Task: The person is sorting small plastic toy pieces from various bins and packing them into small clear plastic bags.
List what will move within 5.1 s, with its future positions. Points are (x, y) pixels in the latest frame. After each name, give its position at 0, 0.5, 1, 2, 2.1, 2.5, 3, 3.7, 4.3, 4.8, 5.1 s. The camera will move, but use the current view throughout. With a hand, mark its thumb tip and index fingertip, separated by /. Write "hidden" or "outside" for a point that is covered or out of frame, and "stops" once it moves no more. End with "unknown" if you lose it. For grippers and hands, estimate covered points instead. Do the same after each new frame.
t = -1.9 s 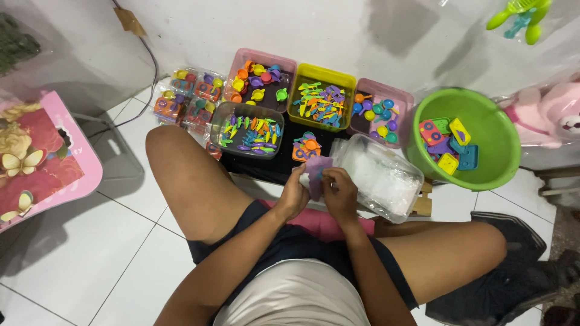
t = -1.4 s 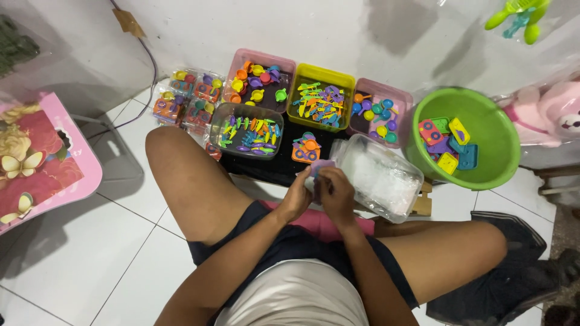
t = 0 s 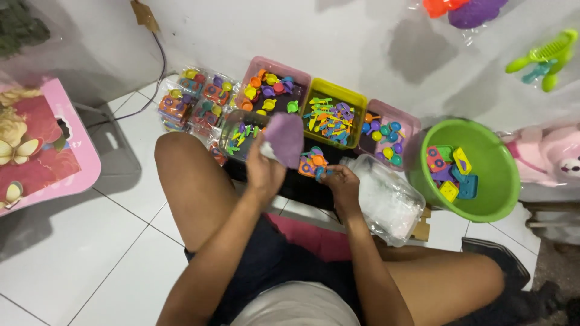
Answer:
purple cloth: (285, 139) (259, 89) (245, 85) (235, 85) (237, 86) (288, 138) (322, 194) (321, 200) (324, 201) (324, 205) (325, 208)
pair of small blue toy pieces: (319, 173) (302, 157) (286, 173) stops
pair of small green toy pieces: hidden hidden hidden (267, 124) (270, 122) (306, 132) (326, 194) (327, 202) (331, 199) (331, 204) (331, 207)
left hand: (258, 133)/(276, 124) (230, 78)/(244, 73) (229, 85)/(233, 72) (220, 83)/(224, 76) (221, 84)/(227, 77) (273, 122)/(286, 123) (318, 183)/(327, 191) (319, 187)/(326, 197) (327, 184)/(326, 195) (331, 188)/(320, 197) (331, 186)/(320, 195)
right hand: (321, 176)/(328, 168) (303, 155)/(298, 148) (266, 134)/(263, 133) (267, 128)/(267, 123) (271, 125)/(272, 119) (310, 139)/(311, 135) (328, 202)/(327, 196) (327, 206)/(328, 202) (330, 205)/(330, 203) (330, 210)/(327, 207) (335, 209)/(331, 203)

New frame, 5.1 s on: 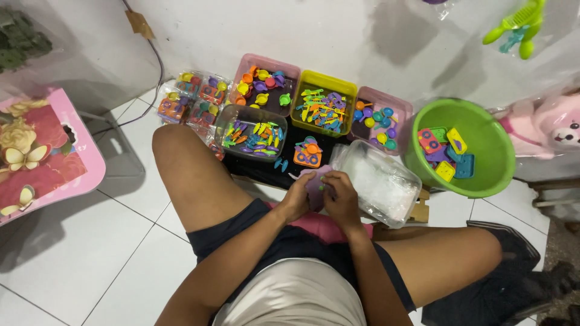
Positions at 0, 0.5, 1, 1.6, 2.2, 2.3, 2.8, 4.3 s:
left hand: (319, 164)/(312, 177) (319, 163)/(313, 174) (314, 166)/(312, 174) (312, 167)/(319, 173) (318, 166)/(313, 175) (314, 167)/(310, 175) (317, 168)/(310, 177) (308, 169)/(314, 174)

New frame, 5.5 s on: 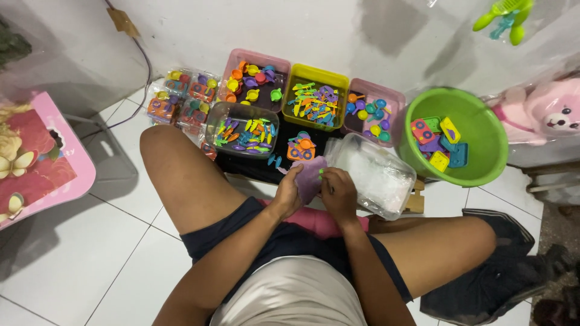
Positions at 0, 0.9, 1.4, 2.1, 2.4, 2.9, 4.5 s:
purple cloth: (309, 177) (309, 178) (310, 180) (309, 181) (310, 178) (236, 98) (242, 125)
pair of small green toy pieces: (321, 172) (316, 175) (324, 173) (320, 174) (326, 173) (314, 149) hidden
left hand: (304, 162)/(314, 168) (304, 161)/(314, 167) (306, 162)/(315, 167) (303, 164)/(309, 168) (304, 161)/(312, 163) (259, 109)/(255, 114) (326, 171)/(320, 143)
right hand: (322, 179)/(320, 179) (319, 180)/(317, 181) (326, 178)/(322, 178) (323, 180)/(320, 180) (329, 175)/(327, 175) (317, 154)/(315, 152) (341, 173)/(338, 173)

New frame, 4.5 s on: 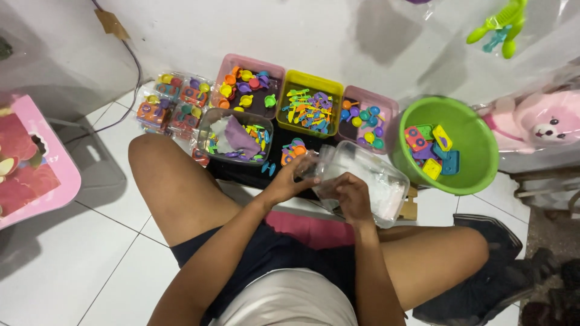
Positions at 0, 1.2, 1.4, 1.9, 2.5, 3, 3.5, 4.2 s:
orange toy stove: (292, 155) (292, 155) (292, 155) (293, 158) (288, 152) (295, 148) (307, 150) (321, 147)
small clear plastic bag: (317, 169) (278, 154) (267, 154) (252, 141) (264, 138) (266, 141) (273, 155) (287, 166)
left hand: (321, 183)/(315, 155) (268, 140)/(272, 135) (255, 137)/(259, 133) (252, 133)/(257, 129) (259, 135)/(263, 130) (258, 135)/(264, 131) (268, 139)/(272, 138) (285, 156)/(286, 154)

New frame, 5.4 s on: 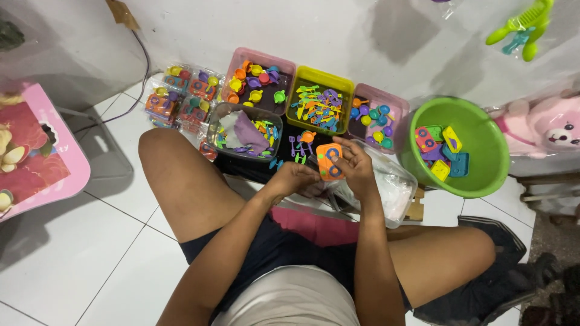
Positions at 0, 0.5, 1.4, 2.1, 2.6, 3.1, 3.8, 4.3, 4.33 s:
orange toy stove: (331, 162) (329, 171) (325, 180) (317, 173) (314, 172) (315, 169) (335, 166) (330, 173) (331, 173)
small clear plastic bag: (317, 181) (319, 184) (318, 181) (314, 177) (312, 173) (312, 176) (340, 164) (347, 163) (347, 163)
left hand: (318, 179)/(319, 176) (318, 178)/(319, 177) (318, 170)/(320, 171) (312, 159)/(313, 161) (312, 159)/(313, 156) (315, 162)/(319, 155) (320, 187)/(321, 175) stops
right hand: (333, 158)/(335, 137) (331, 161)/(331, 148) (324, 169)/(323, 160) (330, 165)/(331, 163) (325, 167)/(330, 156) (321, 167)/(326, 152) (352, 162)/(372, 134) (367, 166)/(390, 137) (367, 166)/(390, 137)

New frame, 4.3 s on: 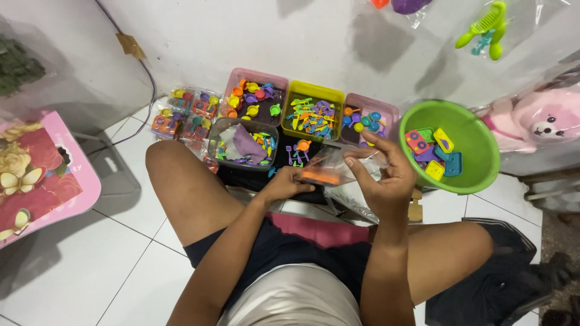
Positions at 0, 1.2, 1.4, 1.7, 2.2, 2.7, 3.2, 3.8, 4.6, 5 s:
pair of small green toy pieces: hidden hidden hidden hidden hidden hidden hidden (346, 144) (322, 155) (315, 170)
orange toy stove: (321, 176) (293, 173) (291, 160) (289, 157) (287, 170) (277, 161) (281, 163) (277, 170) hidden hidden
small clear plastic bag: (335, 165) (302, 159) (292, 146) (299, 134) (295, 144) (277, 141) (280, 146) (288, 150) (312, 163) (312, 166)
left hand: (314, 192)/(313, 183) (296, 161)/(300, 157) (290, 151)/(291, 146) (297, 157)/(295, 143) (291, 159)/(268, 119) (276, 145)/(276, 139) (276, 147)/(279, 139) (288, 154)/(289, 146) (310, 177)/(314, 169) (309, 177)/(314, 166)
right hand: (347, 162)/(365, 134) (358, 135)/(356, 128) (337, 145)/(339, 140) (279, 168)/(289, 145) (293, 159)/(288, 159) (317, 149)/(308, 150) (295, 169)/(293, 168) (353, 146)/(356, 144) (327, 151)/(326, 149) (319, 163)/(318, 160)

